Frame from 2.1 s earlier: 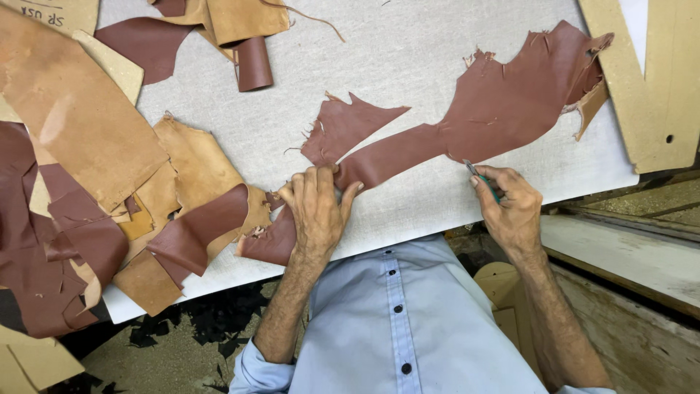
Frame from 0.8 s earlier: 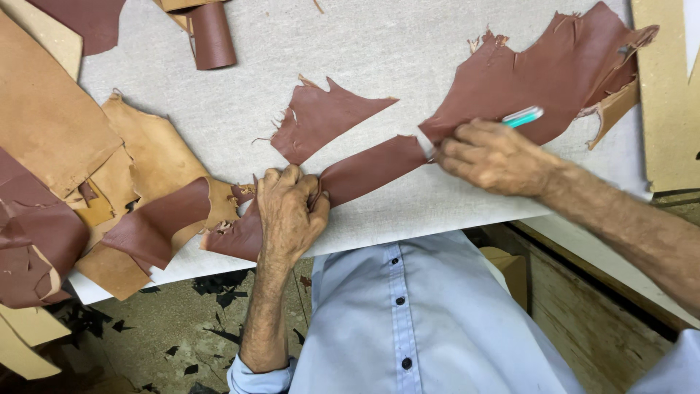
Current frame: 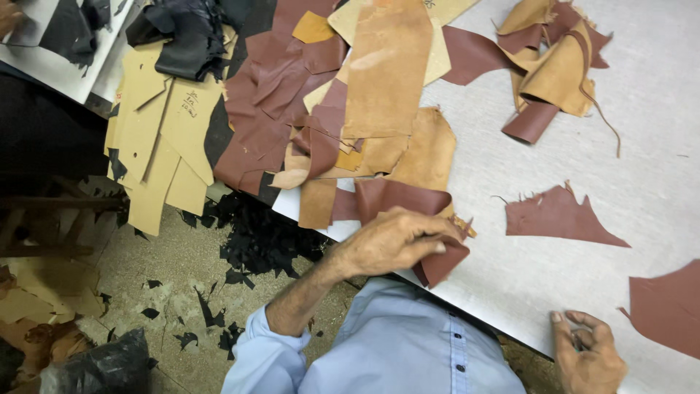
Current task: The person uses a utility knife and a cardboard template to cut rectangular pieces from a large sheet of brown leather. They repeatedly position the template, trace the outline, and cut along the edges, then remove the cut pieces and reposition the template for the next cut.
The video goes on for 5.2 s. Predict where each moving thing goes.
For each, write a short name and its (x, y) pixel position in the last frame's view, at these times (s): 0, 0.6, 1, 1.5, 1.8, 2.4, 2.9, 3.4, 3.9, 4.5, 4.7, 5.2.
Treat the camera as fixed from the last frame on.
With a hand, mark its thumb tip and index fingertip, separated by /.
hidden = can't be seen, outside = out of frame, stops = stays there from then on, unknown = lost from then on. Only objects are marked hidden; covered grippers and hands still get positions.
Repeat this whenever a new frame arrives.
teal utility knife: (580, 339) (588, 345) (550, 349) outside outside (689, 324) outside (533, 376) outside outside outside outside
brown leather strip: (429, 236) (288, 94) stops
wide irregular brown leather piece: (669, 310) (669, 310) (669, 310) (640, 285) (510, 257) (528, 259) (550, 295) (550, 287) (554, 280) (540, 262) (536, 258) (551, 280)
left hand: (442, 249)/(462, 237) (278, 133)/(254, 107) (514, 301)/(529, 287) (629, 298)/(624, 278) (516, 279)/(505, 269) (527, 310)/(532, 263) outside/(597, 318) (524, 336)/(549, 273) (545, 348)/(551, 277) (552, 315)/(547, 252) (539, 307)/(537, 247) (561, 328)/(558, 265)
right hand: (558, 320)/(576, 322) (567, 319)/(583, 327) (540, 327)/(559, 327) (604, 384)/(631, 383) (656, 387)/(684, 383) (664, 306)/(680, 313) (681, 386)/outside (526, 370)/(511, 360) outside outside outside outside

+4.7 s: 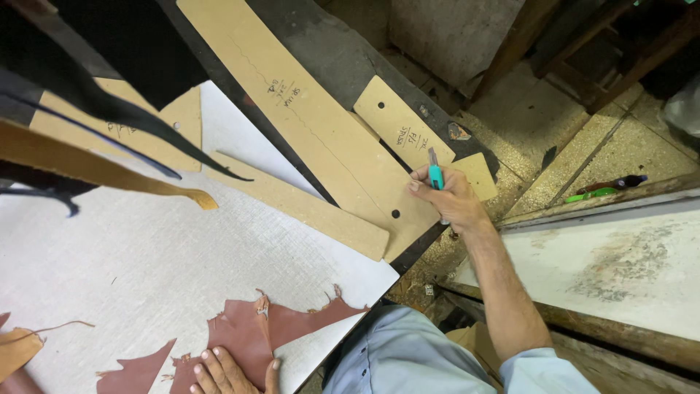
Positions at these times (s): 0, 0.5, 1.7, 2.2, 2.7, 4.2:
teal utility knife: (435, 173) (355, 167) (394, 240) (361, 361) (294, 302) (309, 327)
wide irregular brown leather piece: (243, 337) (239, 354) (221, 374) (214, 388) stops
short cardboard template: (347, 127) (347, 127) (343, 266) outside (214, 384) (210, 379)
wide cardboard template: (301, 115) (297, 208) stops
left hand: (274, 361)/(217, 350) (279, 365)/(220, 354) (356, 357)/(291, 321) outside outside outside/(197, 392)
right hand: (410, 188)/(410, 185) (346, 173)/(347, 154) (370, 248)/(371, 234) (351, 388)/(346, 370) (285, 314)/(281, 298) (307, 332)/(299, 318)

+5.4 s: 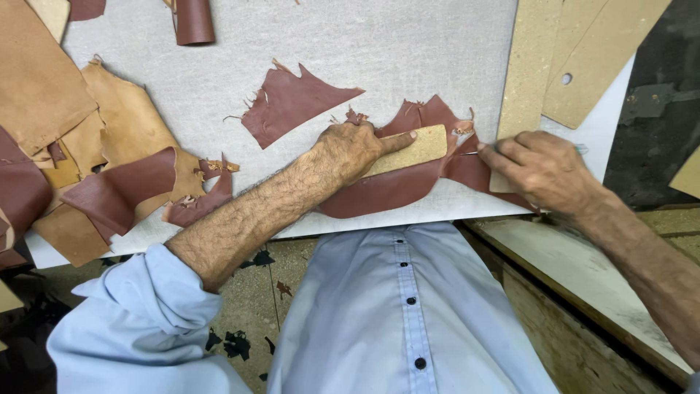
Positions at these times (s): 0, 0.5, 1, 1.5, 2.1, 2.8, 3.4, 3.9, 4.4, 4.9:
teal utility knife: (514, 152) (456, 143) (463, 194) (345, 145) (509, 120) (454, 173) (408, 216) (420, 207) (440, 183) (446, 176)
wide irregular brown leather piece: (405, 173) (398, 163) (402, 172) (408, 161) (397, 164) (423, 173) (410, 177) (395, 187) (396, 188) (383, 196)
small triangular leather scrap: (291, 103) (291, 103) (291, 103) (291, 103) (291, 103) (291, 103) (291, 103) (300, 114) (259, 112) (259, 112)
short cardboard template: (399, 151) (385, 149) (387, 153) (396, 150) (386, 154) (417, 147) (406, 147) (364, 111) (320, 87) (320, 106)
rectangular brown leather piece: hidden hidden hidden hidden hidden hidden hidden (403, 145) (388, 143) (273, 123)
left hand: (371, 162)/(415, 139) (382, 166)/(417, 132) (389, 173)/(420, 132) (437, 227)/(404, 169) (434, 234)/(398, 165) (408, 149)/(442, 134) (377, 165)/(400, 139) (354, 157)/(342, 138) (357, 142)/(336, 114) (231, 142)/(237, 124)
right hand: (498, 160)/(480, 147) (456, 150)/(460, 131) (467, 200)/(467, 180) (362, 153)/(347, 140) (529, 129)/(513, 118) (342, 185)/(343, 175) (396, 226)/(405, 208) (407, 204)/(425, 184) (427, 179)/(443, 163) (429, 176)/(444, 161)

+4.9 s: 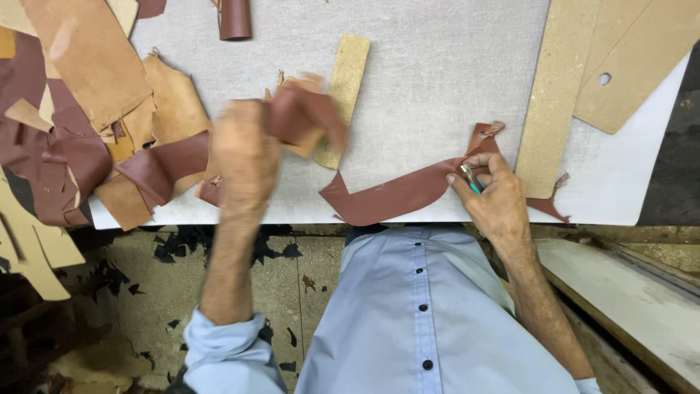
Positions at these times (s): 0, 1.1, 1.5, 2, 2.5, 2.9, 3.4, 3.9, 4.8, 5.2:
teal utility knife: (472, 180) (380, 225) (458, 205) (513, 174) (413, 256) (347, 165) (446, 177) (549, 160) (581, 166) (572, 191)
wide irregular brown leather piece: (405, 195) (414, 188) (423, 191) (412, 197) (403, 244) (338, 230) hidden hidden hidden hidden
small triangular leather scrap: (288, 104) (288, 104) (288, 104) (337, 154) hidden hidden hidden hidden hidden hidden
short cardboard template: (342, 98) (342, 98) (342, 98) (342, 98) (342, 98) (338, 96) (371, 67) stops
rectangular brown leather piece: (301, 115) (59, 150) (16, 108) stops
long brown leather piece with tan back: (166, 162) (166, 162) (166, 162) (166, 162) (166, 162) (173, 160) (244, 162) (273, 119) (322, 132) (312, 157)
left hand: (262, 131)/(267, 114) outside/(22, 144) (257, 151)/(228, 119) (334, 164)/(331, 154) (391, 234)/(390, 219) (262, 190)/(229, 180) (380, 206)/(381, 156) (281, 166)/(264, 136) (222, 163)/(218, 172) (211, 191)/(192, 180)
right hand: (454, 178)/(472, 164) (354, 219)/(357, 216) (429, 189)/(452, 174) (479, 168)/(520, 153) (392, 271)/(393, 260) (339, 171)/(343, 137) (416, 164)/(418, 158) (536, 134)/(564, 116) (560, 173)/(573, 174) (562, 197)/(572, 188)

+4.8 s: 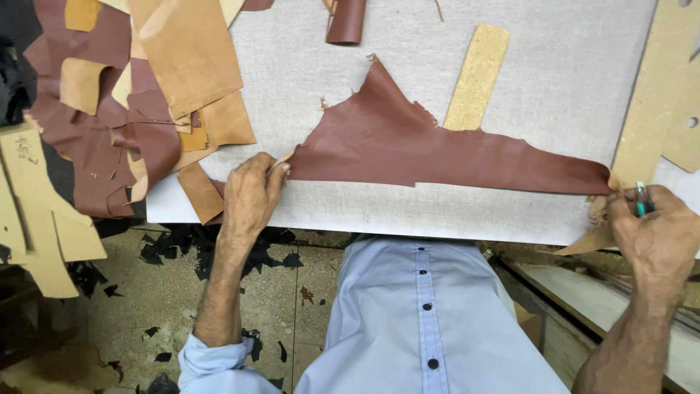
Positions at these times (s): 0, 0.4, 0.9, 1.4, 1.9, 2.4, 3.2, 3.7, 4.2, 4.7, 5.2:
teal utility knife: (642, 200) (628, 222) (475, 227) (568, 222) (663, 224) (651, 133) (523, 224) (573, 249) outside (587, 243) (601, 238)
long narrow cardboard template: (652, 88) (652, 88) (652, 88) (652, 88) (652, 88) outside (615, 173) (396, 179) (393, 177) (393, 182) (432, 190)
long brown leather piece with tan back: (405, 144) (388, 168) (383, 167) (393, 163) (384, 163) (378, 163) (376, 165) (378, 151) (373, 150) stops
left hand: (283, 166)/(274, 174) (264, 193)/(246, 179) (442, 241)/(429, 178) (351, 198)/(311, 147) (429, 226)/(399, 168) (559, 258)/(563, 187) (404, 241)/(392, 200) (309, 198)/(300, 184) (315, 191)/(289, 174) (328, 201)/(301, 165) (358, 204)/(356, 175)
right hand: (621, 205)/(631, 207) (618, 228)/(628, 220) (482, 227)/(494, 192) (531, 216)/(588, 187) (651, 198)/(658, 197) (607, 140)/(647, 136) (510, 197)/(514, 189) (563, 226)/(588, 212) outside (576, 232)/(597, 220) (588, 238)/(622, 213)

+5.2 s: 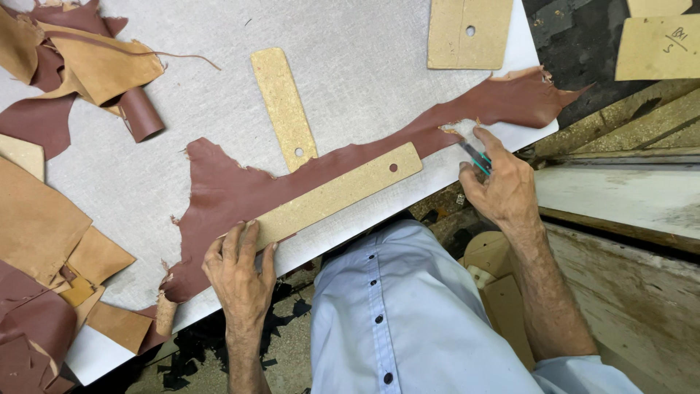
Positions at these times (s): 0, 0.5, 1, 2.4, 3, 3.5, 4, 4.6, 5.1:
teal utility knife: (476, 156) (439, 118) (448, 179) (449, 165) (455, 158) (455, 157) (460, 156) (461, 155) (407, 145)
long narrow cardboard template: (323, 199) (314, 206) (313, 207) (321, 198) (324, 189) (336, 183) (333, 184) (333, 186) (319, 195)
left hand: (273, 248)/(254, 226) (411, 159)/(416, 129) (414, 152)/(419, 118) (257, 256)/(237, 248) (281, 245)/(251, 239) (279, 244)/(257, 241) (266, 250)/(257, 245) (267, 247)/(259, 243) (344, 231)/(310, 217)
right hand: (467, 162)/(477, 127) (442, 130)/(444, 114) (454, 194)/(453, 173) (432, 161)/(437, 151) (439, 149)/(441, 146) (441, 149)/(444, 148) (442, 148)/(447, 152) (444, 148)/(449, 154) (384, 145)/(391, 121)

